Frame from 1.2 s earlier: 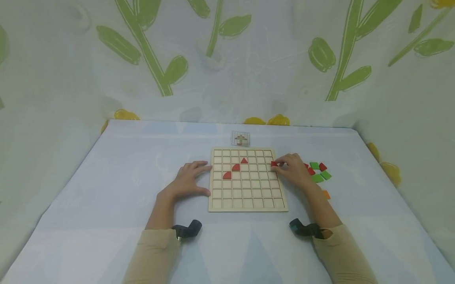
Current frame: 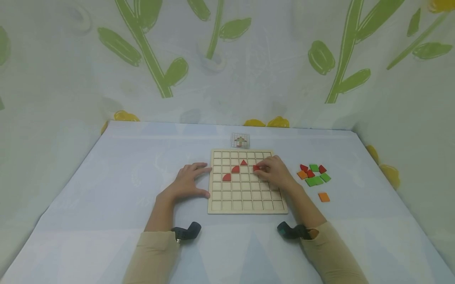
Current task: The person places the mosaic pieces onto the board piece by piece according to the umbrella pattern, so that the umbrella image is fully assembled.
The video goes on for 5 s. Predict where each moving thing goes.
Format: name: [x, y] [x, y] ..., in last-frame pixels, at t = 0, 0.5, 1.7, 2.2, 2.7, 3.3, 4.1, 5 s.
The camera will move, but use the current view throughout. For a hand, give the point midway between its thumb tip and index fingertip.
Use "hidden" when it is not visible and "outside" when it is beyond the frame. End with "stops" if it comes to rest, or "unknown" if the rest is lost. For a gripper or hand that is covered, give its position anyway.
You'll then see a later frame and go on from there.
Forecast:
red quarter-circle mosaic piece: [304, 168] [304, 168] [304, 168] [304, 168] [304, 168] [303, 168] [298, 165] [293, 163]
right hand: [254, 170] [250, 170] [265, 168] [279, 168] [293, 168] [305, 169] [295, 165] [288, 164]

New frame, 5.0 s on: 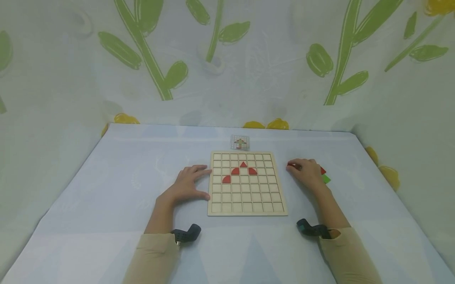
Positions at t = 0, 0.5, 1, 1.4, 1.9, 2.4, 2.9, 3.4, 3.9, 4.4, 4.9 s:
red quarter-circle mosaic piece: [292, 165] [290, 166] [289, 166] [288, 167] [286, 168] [281, 170] [276, 171] [271, 173] [266, 176] [262, 179] [262, 179]
right hand: [288, 166] [287, 167] [288, 166] [286, 167] [285, 169] [279, 170] [275, 173] [269, 175] [263, 178] [260, 179] [260, 180]

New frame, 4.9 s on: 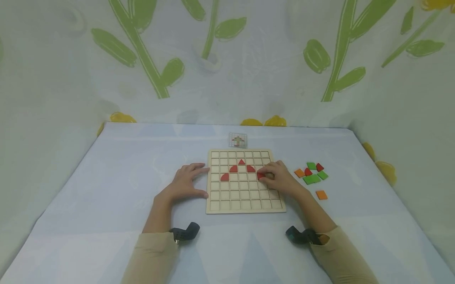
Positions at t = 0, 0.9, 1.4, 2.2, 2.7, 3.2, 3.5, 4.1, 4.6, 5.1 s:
right hand: [258, 178] [262, 172] [270, 167] [284, 161] [293, 159] [303, 158] [310, 159] [318, 167] stops

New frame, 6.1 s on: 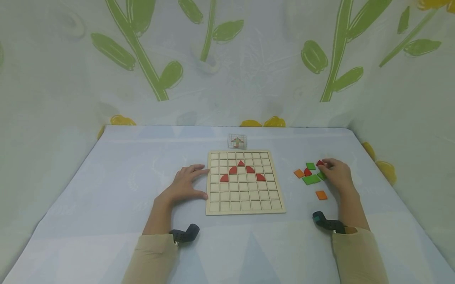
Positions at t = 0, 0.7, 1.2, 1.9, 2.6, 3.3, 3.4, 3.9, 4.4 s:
red quarter-circle mosaic piece: [320, 163] [317, 164] [319, 165] [310, 163] [301, 163] [284, 166] [282, 167] [274, 175] [268, 178]
right hand: [321, 164] [317, 165] [318, 166] [309, 164] [300, 164] [283, 168] [281, 170] [272, 178] [265, 181]

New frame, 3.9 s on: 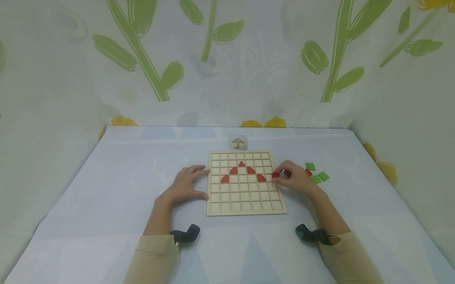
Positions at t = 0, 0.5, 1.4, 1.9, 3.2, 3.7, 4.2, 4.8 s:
red quarter-circle mosaic piece: [275, 175] [269, 178] [257, 189] [249, 198] [245, 205] stops
right hand: [273, 178] [266, 182] [253, 192] [245, 203] [241, 209] [247, 205] [257, 196] [273, 183]

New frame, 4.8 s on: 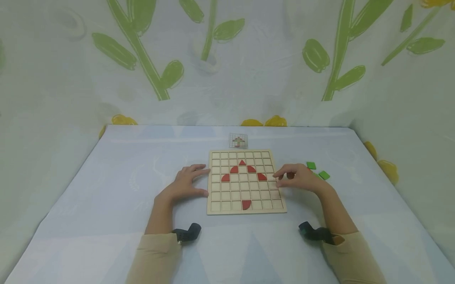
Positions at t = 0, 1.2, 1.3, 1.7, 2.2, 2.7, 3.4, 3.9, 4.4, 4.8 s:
red quarter-circle mosaic piece: [308, 172] [308, 172] [308, 172] [308, 171] [307, 169] [306, 169] [298, 168] [291, 167] [281, 170] [274, 172]
right hand: [274, 182] [306, 169] [308, 169] [309, 171] [306, 171] [306, 173] [298, 170] [291, 170] [281, 172] [273, 175]

